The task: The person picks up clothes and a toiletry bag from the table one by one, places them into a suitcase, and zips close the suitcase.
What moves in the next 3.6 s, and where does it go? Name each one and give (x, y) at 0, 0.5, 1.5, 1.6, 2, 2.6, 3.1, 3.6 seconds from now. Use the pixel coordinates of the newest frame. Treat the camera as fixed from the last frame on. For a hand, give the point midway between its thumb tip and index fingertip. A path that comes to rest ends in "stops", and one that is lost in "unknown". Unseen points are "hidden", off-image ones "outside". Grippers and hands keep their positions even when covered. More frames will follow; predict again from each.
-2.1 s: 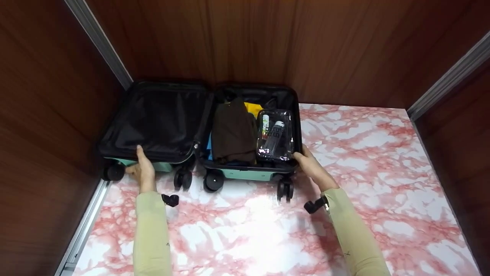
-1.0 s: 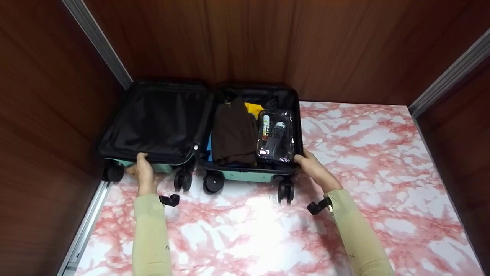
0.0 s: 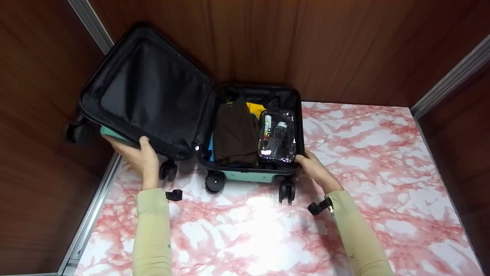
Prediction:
mint green wheeled suitcase: (202, 118) (204, 112) (208, 106) (210, 105) (213, 104) (219, 103) (232, 103) (240, 104)
left hand: (127, 134) (134, 128) (150, 122) (153, 121) (159, 119) (176, 117) (198, 117) (220, 117)

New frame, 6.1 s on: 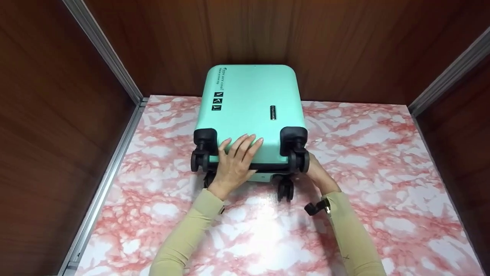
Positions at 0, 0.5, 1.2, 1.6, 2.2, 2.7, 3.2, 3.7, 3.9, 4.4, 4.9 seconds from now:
left hand: (264, 152) (266, 153) (265, 153) (265, 154) (265, 154) (264, 155) (265, 155) (265, 155) (266, 156) (236, 130) (192, 123)
right hand: (295, 151) (296, 151) (298, 149) (297, 151) (297, 151) (297, 154) (298, 158) (302, 159) (304, 146) (302, 121) (297, 130)

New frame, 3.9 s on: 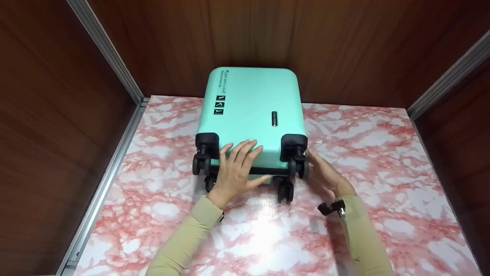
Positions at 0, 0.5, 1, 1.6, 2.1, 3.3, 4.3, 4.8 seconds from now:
mint green wheeled suitcase: (252, 124) (252, 124) (253, 125) (252, 124) (252, 125) (253, 127) (273, 120) (271, 122)
left hand: (269, 159) (239, 134) (194, 125) (204, 143) (202, 150) (203, 167) (226, 158) (218, 160)
right hand: (305, 149) (304, 125) (299, 133) (300, 130) (299, 126) (308, 127) (314, 137) (320, 128)

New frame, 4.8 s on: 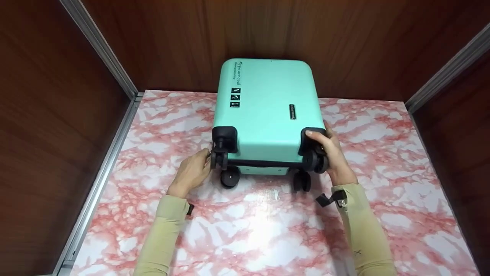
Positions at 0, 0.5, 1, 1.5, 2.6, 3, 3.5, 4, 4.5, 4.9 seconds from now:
left hand: (214, 157) (218, 165) (243, 172) (257, 174) (269, 179) (245, 139) (241, 127) (246, 134) (252, 136) (251, 137)
right hand: (317, 123) (322, 122) (313, 127) (315, 129) (320, 128) (326, 126) (293, 157) (264, 174) (261, 176) (265, 175)

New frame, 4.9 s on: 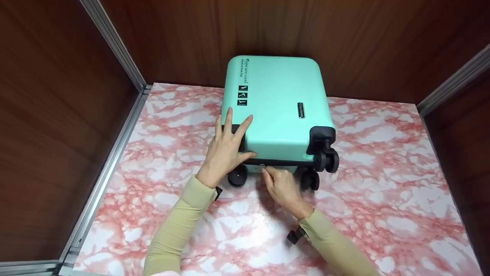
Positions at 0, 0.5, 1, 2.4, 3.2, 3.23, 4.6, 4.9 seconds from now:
mint green wheeled suitcase: (276, 114) (275, 115) (275, 115) (275, 115) (275, 115) (276, 115) (284, 125) (292, 123)
left hand: (258, 134) (257, 133) (257, 134) (255, 134) (255, 134) (255, 134) (230, 121) (235, 109)
right hand: (270, 172) (300, 174) (308, 173) (340, 155) (340, 132) (341, 131) (338, 133) (338, 142)

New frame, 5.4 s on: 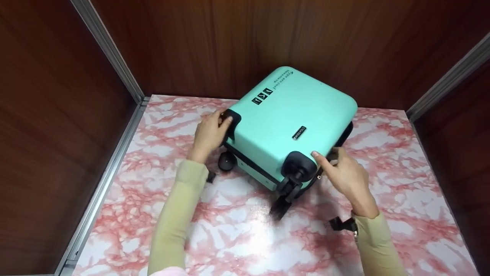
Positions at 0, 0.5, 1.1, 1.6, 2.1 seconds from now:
left hand: (233, 111) (254, 145) (267, 167) (266, 167) (245, 151)
right hand: (328, 148) (356, 109) (353, 102) (353, 106) (349, 113)

